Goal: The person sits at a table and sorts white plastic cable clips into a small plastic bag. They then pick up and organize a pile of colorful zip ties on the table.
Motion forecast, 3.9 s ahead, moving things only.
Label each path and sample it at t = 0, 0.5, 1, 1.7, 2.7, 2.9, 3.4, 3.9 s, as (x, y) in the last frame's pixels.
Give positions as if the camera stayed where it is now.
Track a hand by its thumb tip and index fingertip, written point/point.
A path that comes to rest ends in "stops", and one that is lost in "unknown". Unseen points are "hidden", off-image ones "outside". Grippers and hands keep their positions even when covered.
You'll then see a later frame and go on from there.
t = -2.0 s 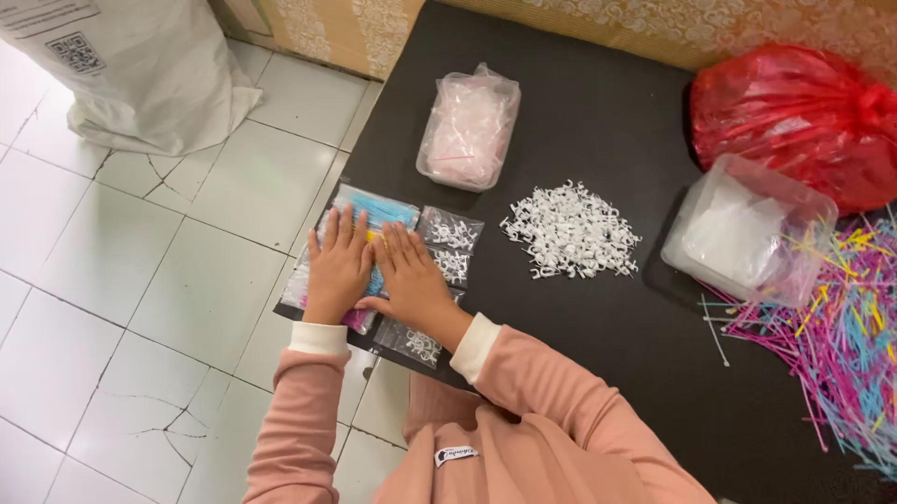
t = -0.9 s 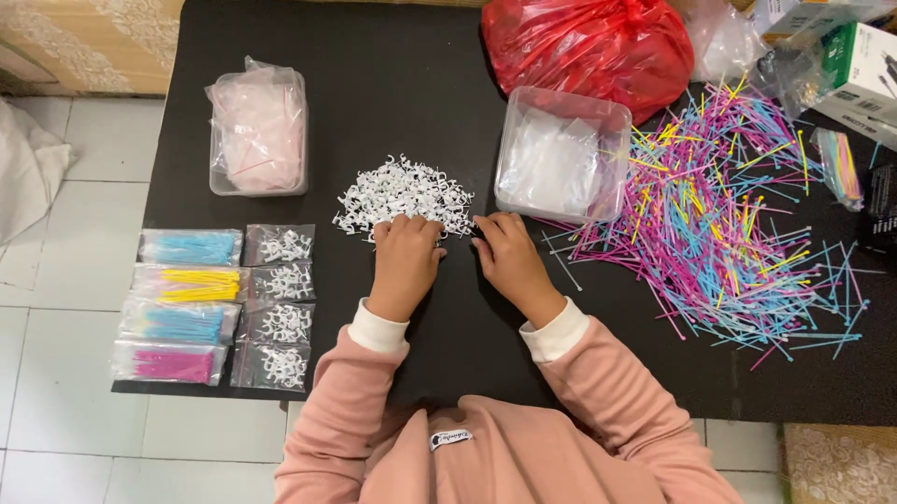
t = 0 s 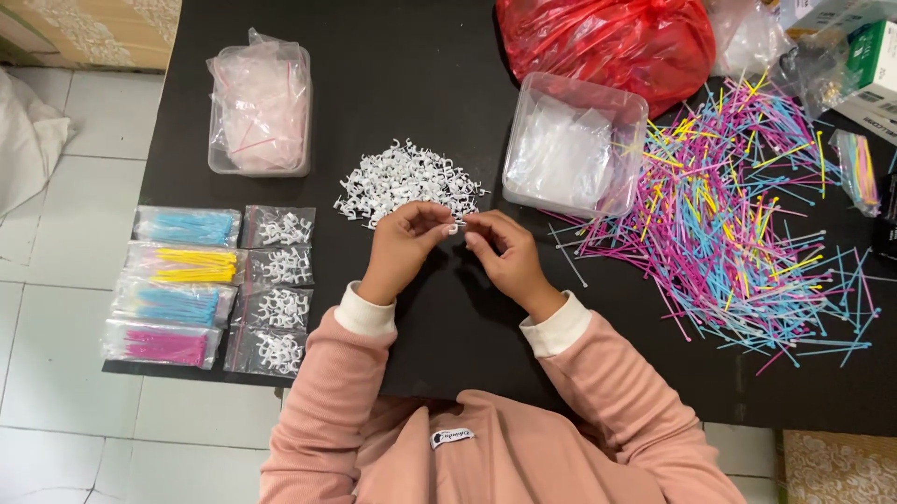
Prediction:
white cable clip: (453, 228) (472, 247) (467, 303) stops
white cable clip: hidden hidden hidden (457, 230) (477, 293) stops
left hand: (451, 229)/(448, 209) (461, 247)/(462, 235) (455, 304)/(453, 303) (447, 238)/(445, 234) (458, 303)/(453, 301) (441, 249)/(444, 239) (448, 238)/(443, 234) (460, 230)/(462, 231)
right hand: (468, 231)/(463, 218) (476, 247)/(472, 243) (482, 263)/(470, 264) (454, 229)/(456, 228) (478, 286)/(477, 292) (467, 242)/(458, 239) (459, 235)/(459, 238) (467, 231)/(463, 230)

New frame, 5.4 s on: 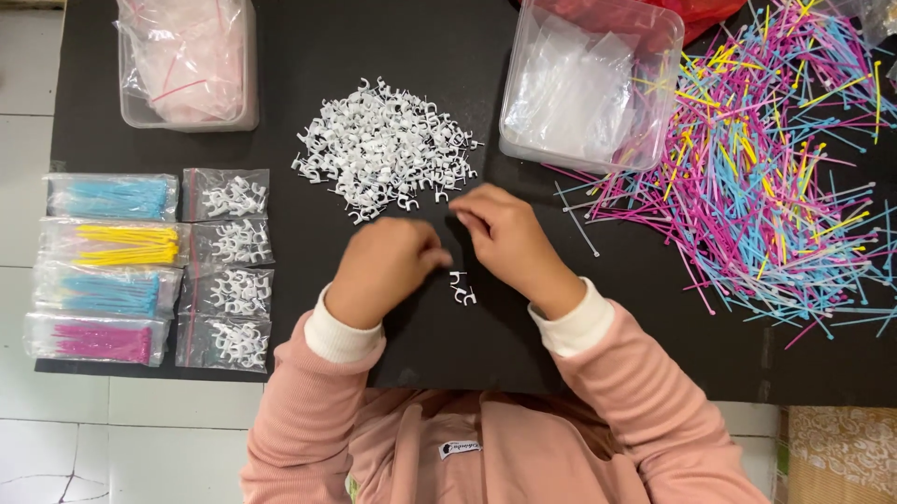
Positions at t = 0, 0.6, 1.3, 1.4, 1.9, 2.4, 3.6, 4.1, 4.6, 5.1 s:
white cable clip: (457, 277) (457, 277) (457, 277) (456, 278) (454, 281) (456, 281) (456, 281) (456, 281) (456, 281) (459, 296)
white cable clip: (442, 195) (452, 213) (467, 251) (469, 270) (470, 298) (470, 298) (470, 298) (470, 298) (470, 298) hidden
white cable clip: hidden hidden (409, 202) (409, 202) (409, 202) (409, 202) (442, 227) (460, 241) (471, 285) (470, 294)
left hand: (441, 256)/(431, 252) (439, 216)/(440, 222) (453, 257)/(447, 253) (457, 280)/(454, 273) (449, 284)/(453, 278) (370, 191)/(371, 179) (434, 224)/(423, 224) (450, 242)/(436, 242) (443, 271)/(444, 272) (451, 309)/(454, 297)
right hand: (459, 215)/(445, 209) (460, 216)/(452, 217) (471, 245)/(469, 244) (473, 263)/(472, 264) (472, 271)/(469, 282) (440, 216)/(425, 211) (448, 223)/(450, 226) (467, 234)/(470, 237) (474, 306)/(476, 275) (472, 314)/(473, 290)

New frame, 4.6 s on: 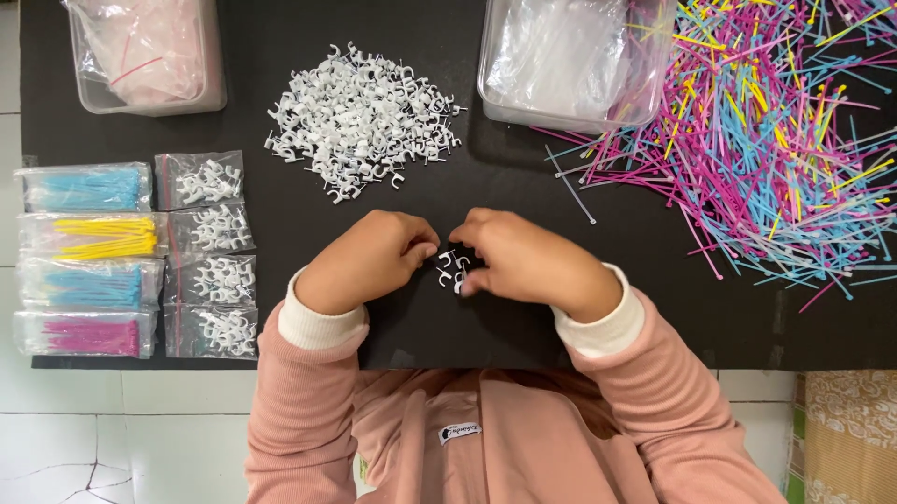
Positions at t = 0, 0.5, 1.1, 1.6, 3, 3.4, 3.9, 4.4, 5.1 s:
white cable clip: (397, 179) (397, 179) (392, 175) (415, 196) (434, 235) stops
white cable clip: hidden hidden hidden hidden hidden hidden (429, 194) (430, 215) (430, 226)
left hand: (431, 248)/(433, 250) (441, 288)/(444, 276) (375, 174)/(368, 170) (397, 194)/(408, 181) (417, 239)/(417, 236) (384, 190)/(385, 183) (413, 194)/(418, 169) (426, 223)/(426, 219) (417, 173)/(419, 169)
right hand: (466, 284)/(466, 251) (465, 293)/(465, 267) (416, 216)/(395, 192) (420, 202)/(419, 194) (439, 223)/(434, 222) (406, 195)/(398, 182) (434, 183)/(434, 183) (438, 207)/(433, 207) (434, 161)/(423, 151)

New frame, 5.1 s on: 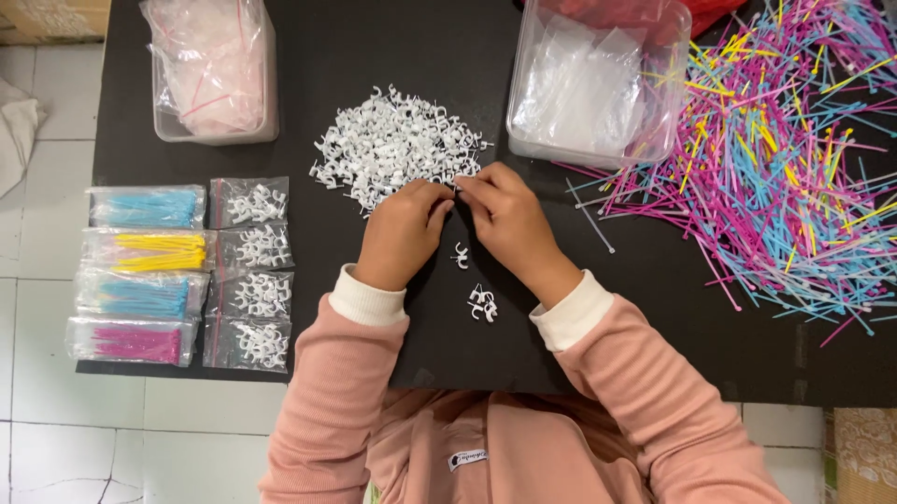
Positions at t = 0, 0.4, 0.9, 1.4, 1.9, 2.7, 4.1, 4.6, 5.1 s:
white cable clip: (455, 189) (460, 188) (478, 201) (477, 207) (465, 247) (463, 246) (463, 246) hidden hidden
white cable clip: hidden hidden hidden hidden hidden (445, 184) (470, 204) (475, 204) (464, 247)
left hand: (447, 204)/(449, 200) (449, 197)/(453, 194) (463, 204)/(471, 185) (470, 214)/(477, 205) (451, 249)/(458, 245) (431, 195)/(434, 188) (473, 212)/(469, 205) (474, 221)/(473, 212) (452, 252)/(458, 247)
right hand: (464, 193)/(454, 184) (466, 191)/(468, 184) (485, 200)/(481, 197) (474, 210)/(475, 196) (469, 240)/(465, 238) (470, 199)/(452, 184) (477, 196)/(472, 187) (476, 204)/(478, 197) (471, 244)/(465, 242)

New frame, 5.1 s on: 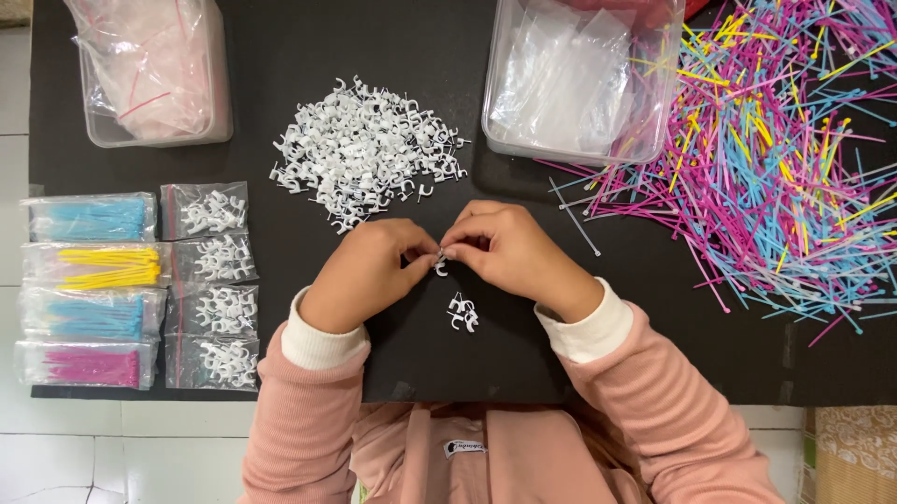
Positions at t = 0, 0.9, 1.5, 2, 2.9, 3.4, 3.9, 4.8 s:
white cable clip: (442, 255) (448, 272) (448, 272) hidden hidden hidden hidden hidden
white cable clip: (425, 190) (425, 190) (431, 211) (441, 271) hidden hidden hidden hidden
white cable clip: hidden hidden hidden hidden (446, 169) (444, 167) (452, 177) (444, 199)
left hand: (429, 260)/(435, 254) (433, 265)/(437, 259) (425, 214)/(422, 214) (427, 283)/(428, 269) (413, 200)/(416, 195) (437, 192)/(429, 188) (444, 190)/(439, 178) (444, 202)/(446, 185)
right hand: (450, 251)/(443, 248) (465, 239)/(443, 243) (440, 212)/(437, 205) (450, 254)/(444, 259) (476, 190)/(454, 173) (468, 187)/(449, 168) (474, 185)/(458, 180) (440, 208)/(448, 188)

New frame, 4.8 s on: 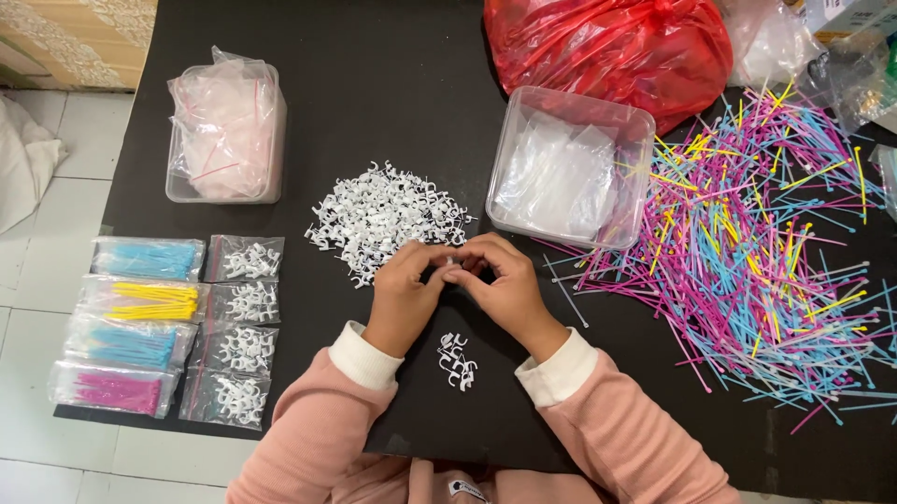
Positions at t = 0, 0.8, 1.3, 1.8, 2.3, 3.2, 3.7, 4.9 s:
white cable clip: (451, 263) (447, 295) (444, 316) stops
white cable clip: hidden hidden (458, 241) (455, 252) (453, 263) (446, 309) stops
left hand: (452, 266)/(455, 251) (442, 295)/(435, 295) (430, 313)/(419, 313) (440, 281)/(442, 276) (454, 275)/(450, 262) (436, 301)/(430, 292) (419, 275)/(413, 267) (431, 268)/(429, 268)
right hand: (447, 271)/(456, 254) (454, 285)/(441, 290) (463, 264)/(453, 263) (461, 257)/(465, 256) (462, 260)/(459, 258) (449, 277)/(440, 274) (435, 274)/(433, 265) (447, 278)/(444, 265)

